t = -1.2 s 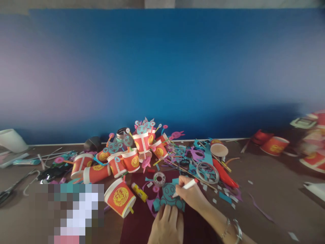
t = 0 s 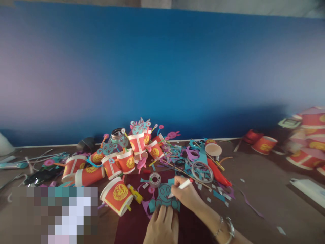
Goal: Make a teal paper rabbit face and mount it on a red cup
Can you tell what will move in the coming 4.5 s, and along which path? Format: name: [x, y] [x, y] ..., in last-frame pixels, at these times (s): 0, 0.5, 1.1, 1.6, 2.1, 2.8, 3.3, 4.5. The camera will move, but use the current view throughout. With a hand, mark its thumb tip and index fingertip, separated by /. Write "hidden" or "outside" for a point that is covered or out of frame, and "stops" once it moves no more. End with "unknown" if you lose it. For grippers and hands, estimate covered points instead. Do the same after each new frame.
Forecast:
right hand: [174, 188]/[179, 191] [173, 187]/[177, 191] [172, 187]/[177, 191] [172, 188]/[178, 191] [174, 186]/[178, 189] [173, 187]/[178, 190] [172, 180]/[178, 185] [173, 180]/[178, 186]

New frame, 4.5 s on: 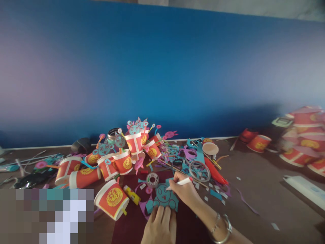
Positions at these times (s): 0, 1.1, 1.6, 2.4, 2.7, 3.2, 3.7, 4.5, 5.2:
right hand: [171, 180]/[176, 186] [171, 180]/[176, 186] [171, 180]/[176, 186] [170, 181]/[175, 186] [170, 183]/[175, 188] [169, 187]/[175, 190] [166, 187]/[174, 190] [169, 185]/[175, 189] [166, 184]/[171, 187]

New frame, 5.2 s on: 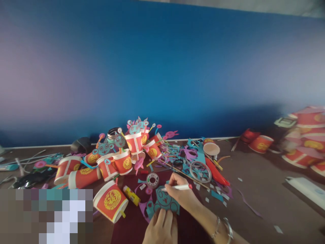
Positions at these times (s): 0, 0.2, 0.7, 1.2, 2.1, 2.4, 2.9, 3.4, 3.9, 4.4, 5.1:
white marker with red end: [177, 188] [176, 188] [175, 189] [175, 189] [176, 189] [176, 189] [175, 189] [175, 189] [184, 179] [179, 183] [179, 183]
right hand: [166, 184]/[172, 188] [166, 186]/[172, 190] [166, 186]/[172, 191] [166, 187]/[172, 192] [167, 186]/[172, 192] [166, 186]/[172, 191] [166, 185]/[172, 191] [165, 186]/[171, 191] [173, 176]/[180, 183] [169, 181]/[176, 187] [169, 181]/[176, 186]

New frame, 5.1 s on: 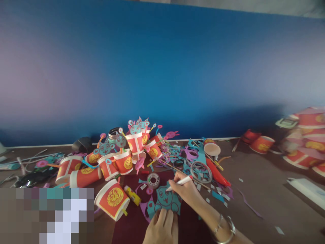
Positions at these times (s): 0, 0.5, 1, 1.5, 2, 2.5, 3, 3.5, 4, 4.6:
right hand: [170, 181]/[176, 186] [170, 180]/[176, 186] [169, 180]/[176, 186] [170, 180]/[177, 186] [172, 179]/[178, 186] [173, 179]/[179, 185] [167, 184]/[173, 188] [167, 183]/[172, 188] [165, 185]/[171, 188] [165, 186]/[170, 190]

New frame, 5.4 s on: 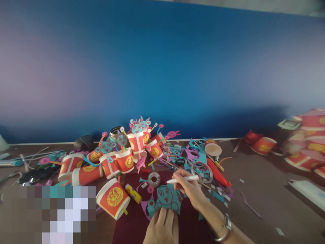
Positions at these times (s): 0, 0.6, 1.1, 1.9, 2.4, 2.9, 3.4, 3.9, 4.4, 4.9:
white marker with red end: [183, 179] [185, 177] [190, 191] [188, 192] [191, 195] [189, 195] stops
left hand: [172, 219]/[174, 213] [172, 221]/[174, 212] [171, 220]/[173, 212] [173, 220]/[174, 212] [176, 221]/[173, 209] [175, 222]/[172, 209] stops
right hand: [174, 173]/[176, 182] [175, 174]/[179, 183] [178, 186]/[185, 194] [177, 186]/[184, 194] [177, 190]/[184, 197] [177, 188]/[183, 195] [177, 191]/[184, 197] stops

